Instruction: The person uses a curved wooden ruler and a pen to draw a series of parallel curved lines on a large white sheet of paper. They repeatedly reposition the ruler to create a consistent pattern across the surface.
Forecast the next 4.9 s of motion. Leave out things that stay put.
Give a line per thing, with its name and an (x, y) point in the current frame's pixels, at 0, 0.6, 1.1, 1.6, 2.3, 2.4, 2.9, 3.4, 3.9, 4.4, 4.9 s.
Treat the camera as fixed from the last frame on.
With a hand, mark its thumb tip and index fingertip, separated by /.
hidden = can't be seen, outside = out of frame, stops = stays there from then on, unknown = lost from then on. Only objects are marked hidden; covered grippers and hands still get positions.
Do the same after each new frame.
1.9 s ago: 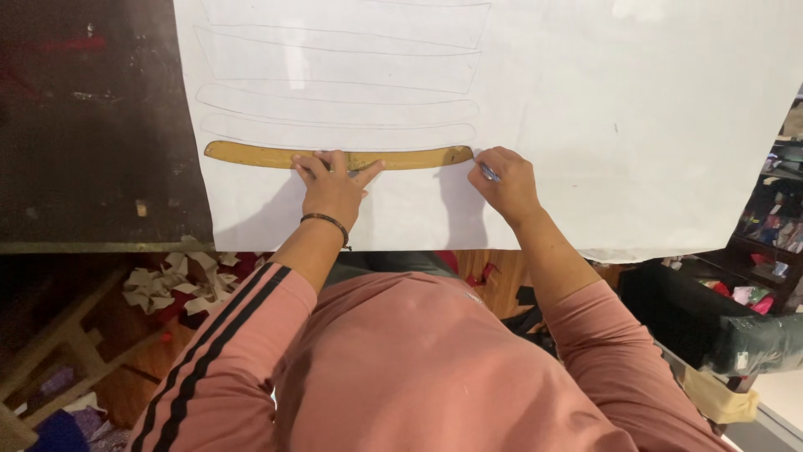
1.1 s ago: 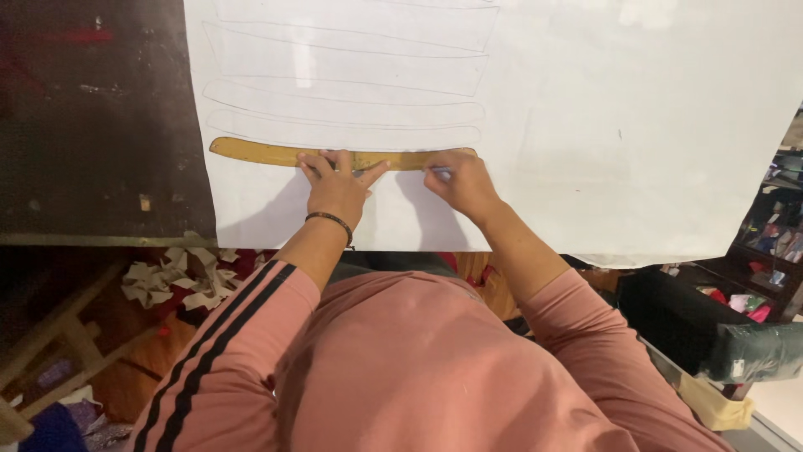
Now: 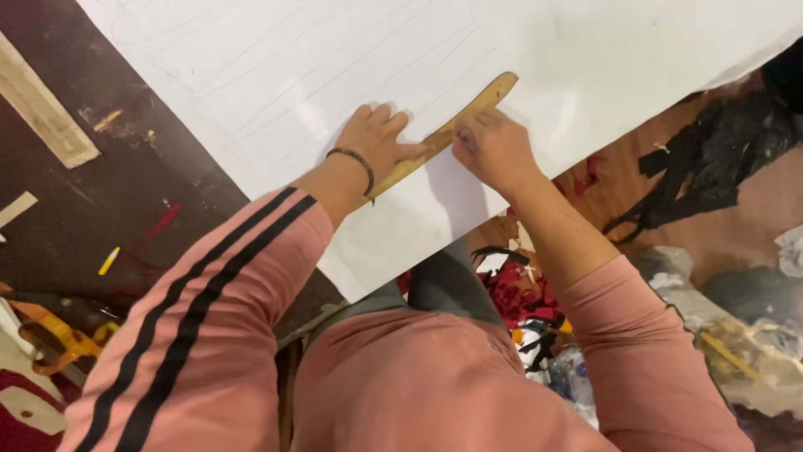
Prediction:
blue pen: (462, 139) (415, 169) (354, 208) (335, 220) (369, 242) (443, 218) (522, 51) (505, 41) (509, 40) (527, 60) (530, 76)
curved tan ruler with rounded ends: (412, 161) (407, 161) (400, 164) (396, 166) (405, 157) (387, 173) (350, 239) (346, 250) stops
left hand: (400, 160)/(432, 155) (365, 193)/(436, 144) (390, 155)/(433, 143) (372, 167)/(432, 143) (373, 179)/(411, 159) (367, 200)/(386, 189) (335, 268)/(340, 234) (351, 266)/(339, 242) stops
right hand: (454, 141)/(462, 138) (417, 168)/(417, 171) (348, 208)/(344, 205) (323, 219)/(323, 217) (346, 245)/(352, 242) (413, 218)/(417, 208) (491, 44)/(495, 36) (479, 37)/(481, 36) (483, 35)/(485, 35) (498, 55)/(499, 55) (504, 74)/(506, 73)

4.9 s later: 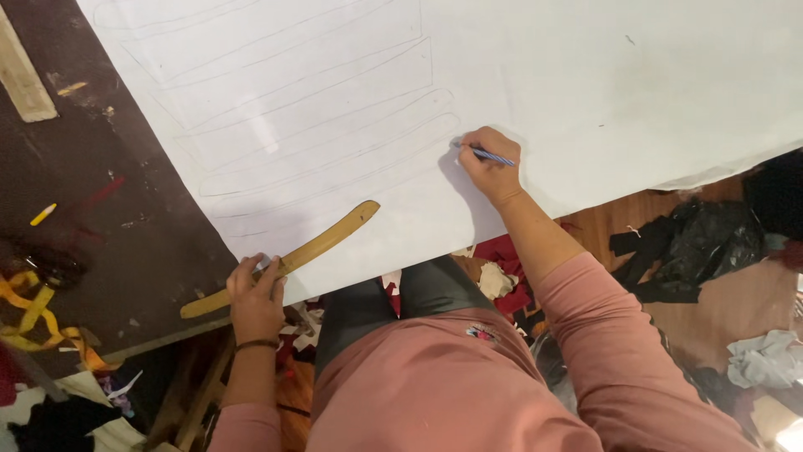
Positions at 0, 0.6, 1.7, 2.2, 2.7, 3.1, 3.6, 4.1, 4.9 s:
blue pen: (484, 153) (545, 101) outside (357, 69) (332, 95) (260, 154) outside outside outside
curved tan ruler with rounded ends: (286, 265) (272, 257) outside outside stops
left hand: (283, 278)/(279, 261) (313, 236)/(279, 216) unknown
right hand: (461, 145)/(463, 145) (546, 73)/(550, 43) outside (346, 61)/(325, 48) (325, 101)/(313, 80) (246, 151)/(241, 125) outside outside outside

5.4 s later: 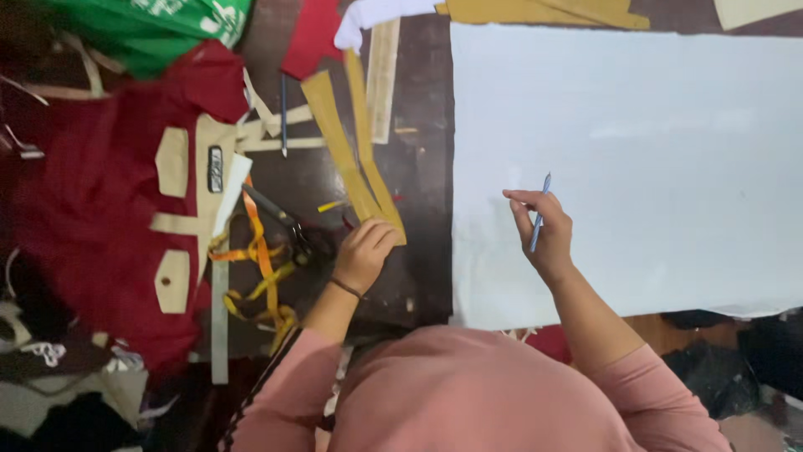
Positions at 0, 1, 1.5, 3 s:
blue pen: (541, 212) (608, 276) (632, 308) (744, 127)
tan template with flared ends: (341, 153) (558, 271) (576, 274) (556, 212)
narrow curved tan template: (366, 148) (432, 178) (351, 171) (351, 171)
large white paper sheet: (634, 176) (634, 176) (634, 176) (625, 158)
left hand: (398, 228)/(398, 229) (495, 263)/(501, 247) (454, 270)/(461, 254) (510, 146)/(488, 119)
right hand: (512, 198)/(509, 194) (594, 283)/(589, 265) (617, 304)/(613, 296) (734, 109)/(740, 109)

